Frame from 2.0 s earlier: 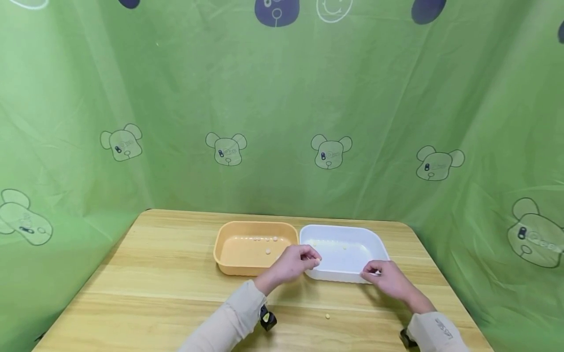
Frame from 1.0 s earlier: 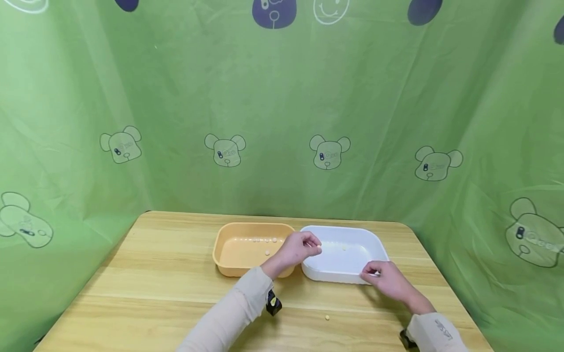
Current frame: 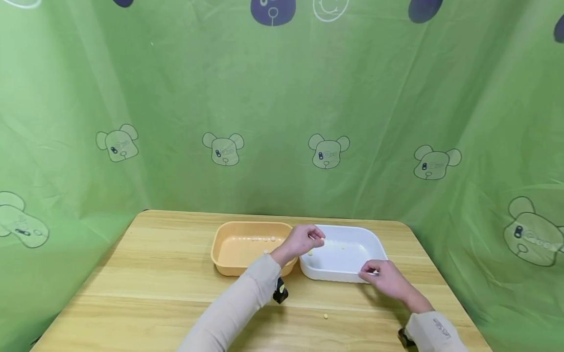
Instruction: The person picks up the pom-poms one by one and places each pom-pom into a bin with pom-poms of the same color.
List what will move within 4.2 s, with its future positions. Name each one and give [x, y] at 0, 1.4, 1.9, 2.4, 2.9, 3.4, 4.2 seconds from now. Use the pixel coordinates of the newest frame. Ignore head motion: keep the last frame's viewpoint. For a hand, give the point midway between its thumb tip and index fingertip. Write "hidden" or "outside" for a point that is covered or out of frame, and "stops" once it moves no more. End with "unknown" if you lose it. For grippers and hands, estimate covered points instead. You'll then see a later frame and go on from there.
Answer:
left hand: [337, 240] [337, 242] [333, 241] [338, 265] [338, 291] [339, 300] [335, 310]

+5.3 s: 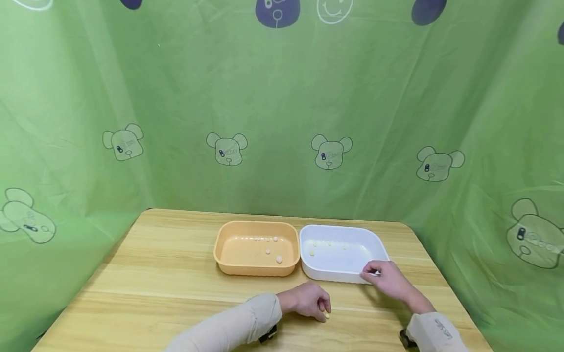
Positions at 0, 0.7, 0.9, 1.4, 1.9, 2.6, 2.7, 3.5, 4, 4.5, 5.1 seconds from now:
small yellow pom-pom: [327, 315] [327, 315] [325, 314] [317, 312] [309, 299] [304, 276] [305, 271] [315, 253] [324, 249] [325, 247] hidden
left hand: [339, 314] [339, 314] [337, 314] [327, 310] [321, 299] [317, 276] [319, 271] [328, 252] [336, 248] stops

